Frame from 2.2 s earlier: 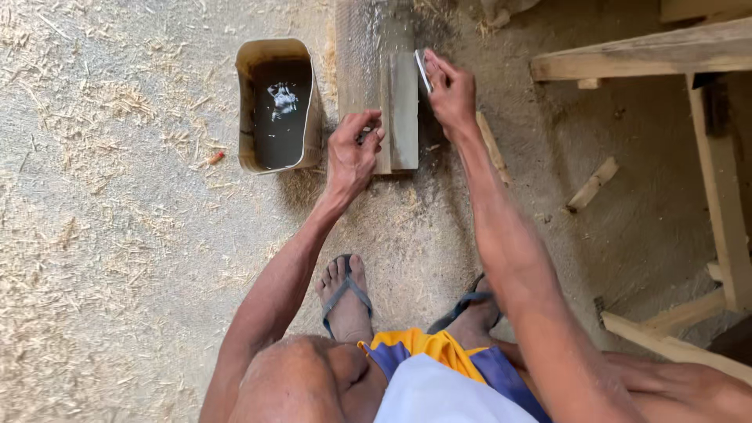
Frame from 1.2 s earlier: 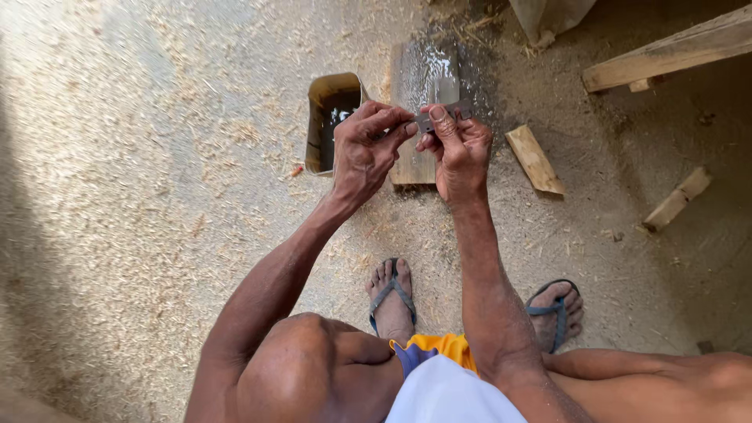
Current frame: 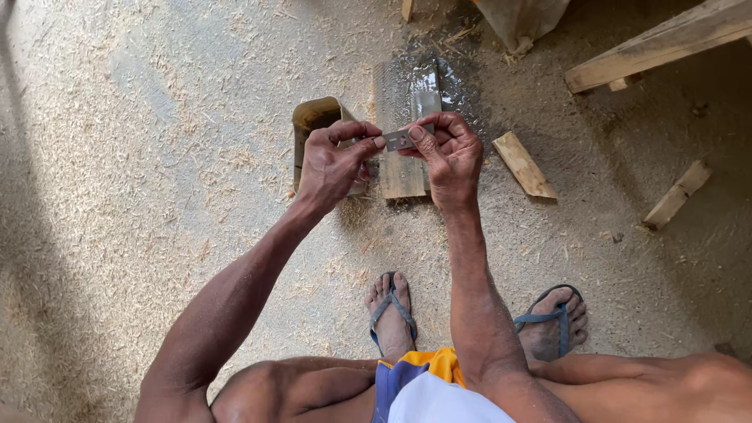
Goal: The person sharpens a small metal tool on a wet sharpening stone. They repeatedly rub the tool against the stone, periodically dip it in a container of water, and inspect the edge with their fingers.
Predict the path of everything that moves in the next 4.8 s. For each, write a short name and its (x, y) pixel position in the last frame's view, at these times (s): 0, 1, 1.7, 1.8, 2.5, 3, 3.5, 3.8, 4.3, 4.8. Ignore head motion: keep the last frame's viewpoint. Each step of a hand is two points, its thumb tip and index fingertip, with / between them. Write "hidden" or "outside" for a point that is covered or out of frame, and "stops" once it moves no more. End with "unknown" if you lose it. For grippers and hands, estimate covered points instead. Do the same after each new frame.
small slotted metal planer blade: (407, 137) (460, 153) (474, 151) (475, 153) (467, 163) (451, 93) (460, 165) stops
small slotted metal planer blade: hidden hidden hidden hidden hidden hidden hidden (468, 76) (430, 96) (409, 120)
left hand: (379, 143)/(382, 135) (384, 128)/(384, 118) (407, 142)/(420, 133) (411, 142)/(420, 142) (408, 110)/(410, 94) (355, 127)/(365, 125) (353, 119)/(366, 107) (463, 77)/(473, 64) (429, 101)/(435, 100) (402, 127)/(406, 125)
right hand: (415, 131)/(420, 124) (450, 140)/(456, 136) (472, 161)/(476, 127) (476, 163)/(476, 129) (475, 158)/(468, 125) (462, 115)/(458, 86) (464, 145)/(459, 117) (456, 126)/(462, 108) (460, 123)/(459, 99) (462, 151)/(458, 126)

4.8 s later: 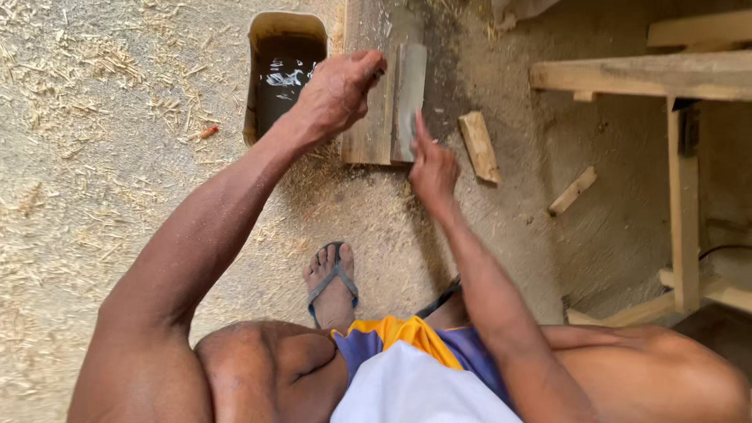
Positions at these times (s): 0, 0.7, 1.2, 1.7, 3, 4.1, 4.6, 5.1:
small slotted metal planer blade: (415, 132) (410, 132) (416, 57) (416, 80) (418, 50) (418, 37) (417, 95) (399, 88)
small slotted metal planer blade: (378, 72) hidden hidden (371, 61) (374, 62) (381, 61) (373, 62) (366, 36)
left hand: (368, 77)/(373, 76) (363, 82)/(373, 67) (377, 67)/(382, 54) (373, 68)/(377, 55) (372, 67)/(374, 62) (381, 70)/(384, 61) (374, 67)/(379, 62) (360, 59)/(383, 11)
right hand: (420, 120)/(420, 90) (426, 131)/(418, 87) (424, 83)/(417, 36) (413, 91)/(417, 50) (432, 71)/(419, 33) (419, 48)/(405, 25) (420, 95)/(417, 58) (429, 43)/outside

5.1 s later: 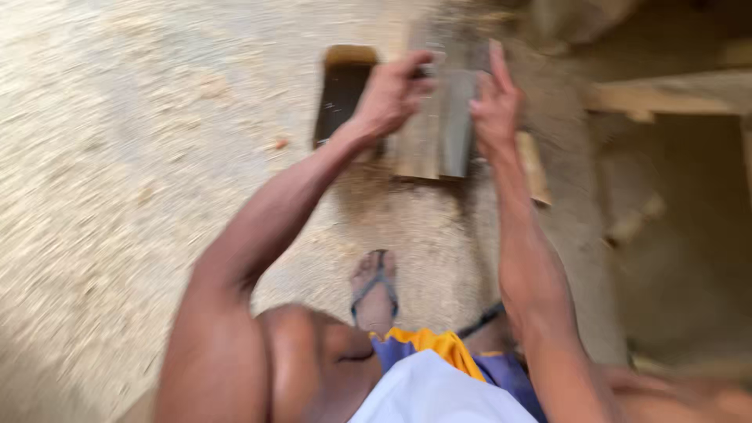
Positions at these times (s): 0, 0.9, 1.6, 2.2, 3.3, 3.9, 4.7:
small slotted metal planer blade: (450, 119) (415, 105) (436, 111) (464, 115) (393, 74) (410, 63) (426, 52)
small slotted metal planer blade: (421, 73) hidden hidden hidden (325, 59) (300, 9) hidden
left hand: (415, 93)/(437, 52) (414, 82)/(413, 83) (423, 97)/(423, 97) (437, 120)/(440, 111) (329, 25)/outside (307, 13)/outside (351, 73)/(355, 36)
right hand: (480, 79)/(499, 39) (428, 113)/(421, 107) (455, 115)/(451, 112) (477, 121)/(480, 110) (392, 82)/(385, 74) (346, 97)/(347, 97) (402, 63)/(407, 28)

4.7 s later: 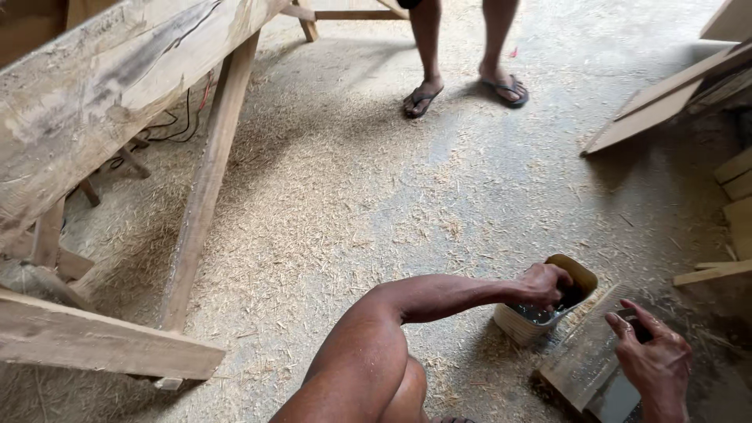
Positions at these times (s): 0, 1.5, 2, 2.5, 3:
small slotted metal planer blade: (635, 325) (617, 338) (607, 346) (629, 352) (637, 348)
left hand: (559, 295)/(577, 277) (603, 320)/(611, 318) (602, 331)/(600, 334) (604, 342)/(595, 344) (631, 356)/(616, 359)
right hand: (608, 317)/(626, 300) (617, 331)/(599, 326) (617, 345)/(612, 337) (639, 347)/(648, 351) (660, 351)/(666, 357)

